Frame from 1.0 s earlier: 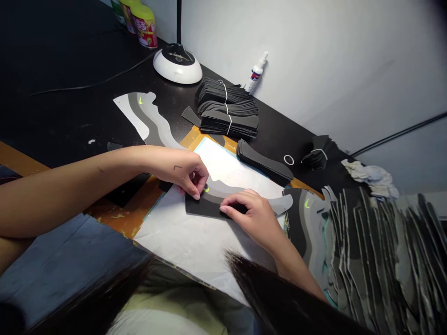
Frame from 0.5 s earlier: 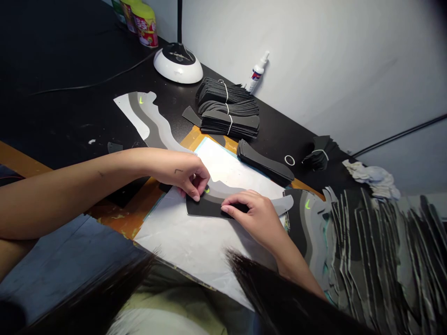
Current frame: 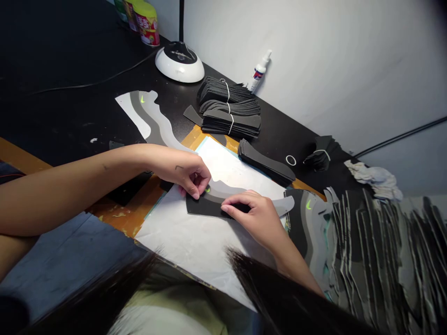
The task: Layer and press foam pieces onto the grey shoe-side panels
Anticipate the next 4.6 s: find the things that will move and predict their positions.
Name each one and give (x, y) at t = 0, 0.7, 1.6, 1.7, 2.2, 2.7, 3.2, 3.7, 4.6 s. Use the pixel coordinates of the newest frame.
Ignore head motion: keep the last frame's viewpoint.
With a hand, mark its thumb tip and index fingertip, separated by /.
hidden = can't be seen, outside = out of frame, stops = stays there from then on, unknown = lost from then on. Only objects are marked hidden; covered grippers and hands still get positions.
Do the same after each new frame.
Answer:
left hand: (198, 198)/(195, 196) (200, 200)/(194, 196) (199, 199)/(195, 198) (199, 199)/(195, 198) (196, 195)/(197, 198) (194, 194)/(196, 198) (193, 205)/(193, 209) (188, 204)/(191, 214) (188, 207)/(192, 213)

